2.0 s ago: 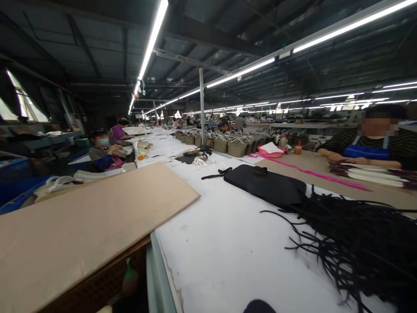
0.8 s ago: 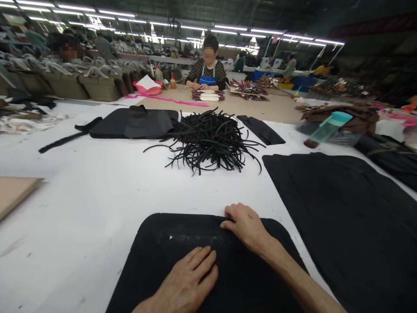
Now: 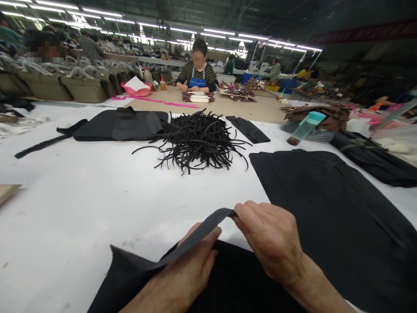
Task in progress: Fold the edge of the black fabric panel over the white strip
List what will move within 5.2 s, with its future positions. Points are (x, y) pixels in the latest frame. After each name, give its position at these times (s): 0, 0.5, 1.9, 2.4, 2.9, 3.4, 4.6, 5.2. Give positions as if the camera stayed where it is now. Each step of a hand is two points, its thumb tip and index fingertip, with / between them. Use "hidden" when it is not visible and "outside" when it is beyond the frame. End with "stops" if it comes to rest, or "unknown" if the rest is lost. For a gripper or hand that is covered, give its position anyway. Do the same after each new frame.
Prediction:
black fabric panel with a slit: (208, 271) (207, 263) (194, 268) (198, 270) (200, 270) (201, 271) (205, 268) (207, 268)
left hand: (210, 252)/(220, 232) (210, 242)/(216, 245) (170, 246)/(181, 244) (178, 244)/(187, 243) (178, 254)/(185, 252) (181, 259)/(193, 246) (190, 259)/(212, 239) (180, 263)/(188, 245)
right hand: (238, 215)/(235, 222) (227, 205)/(223, 202) (200, 244)/(193, 248) (200, 244)/(196, 248) (201, 250)/(195, 247) (207, 251)/(200, 247) (259, 249)/(245, 238) (264, 252)/(245, 239)

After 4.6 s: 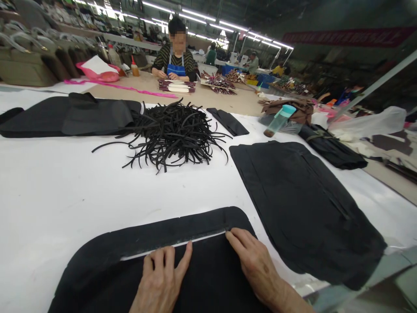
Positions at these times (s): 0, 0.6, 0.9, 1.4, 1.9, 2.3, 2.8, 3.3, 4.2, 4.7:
black fabric panel with a slit: (186, 270) (181, 272) (179, 269) (177, 271) (174, 278) (172, 283) (176, 279) (178, 280) (179, 268) (172, 277)
left hand: (165, 268)/(191, 242) (153, 276)/(163, 253) (133, 282)/(146, 262) (106, 285)/(128, 260) (88, 275)/(112, 253) (130, 295)/(155, 271) (150, 275)/(164, 256) (158, 271)/(180, 245) (135, 285)/(166, 262) (98, 279)/(123, 264)

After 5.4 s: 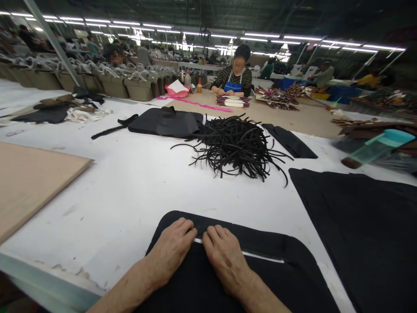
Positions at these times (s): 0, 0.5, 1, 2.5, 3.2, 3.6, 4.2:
left hand: (191, 238)/(196, 241) (192, 233)/(195, 240) (194, 230)/(197, 235) (194, 223)/(195, 232) (199, 247)/(211, 236) (209, 252)/(225, 236) (191, 243)/(212, 234)
right hand: (212, 243)/(205, 244) (211, 240)/(208, 241) (244, 244)/(239, 248) (248, 239)/(246, 247) stops

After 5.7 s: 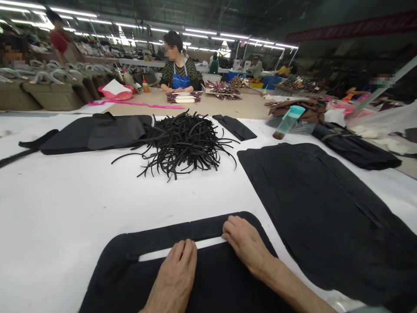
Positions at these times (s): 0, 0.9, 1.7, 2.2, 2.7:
black fabric panel with a slit: (194, 271) (191, 269) (189, 271) (194, 276) (179, 283)
left hand: (181, 266)/(195, 243) (205, 248)/(222, 233) (200, 251)/(218, 234) (159, 266)/(176, 246) (142, 301)/(156, 274)
right hand: (226, 232)/(226, 239) (232, 232)/(231, 229) (237, 232)/(238, 234) (240, 230)/(241, 236) (183, 253)/(184, 264)

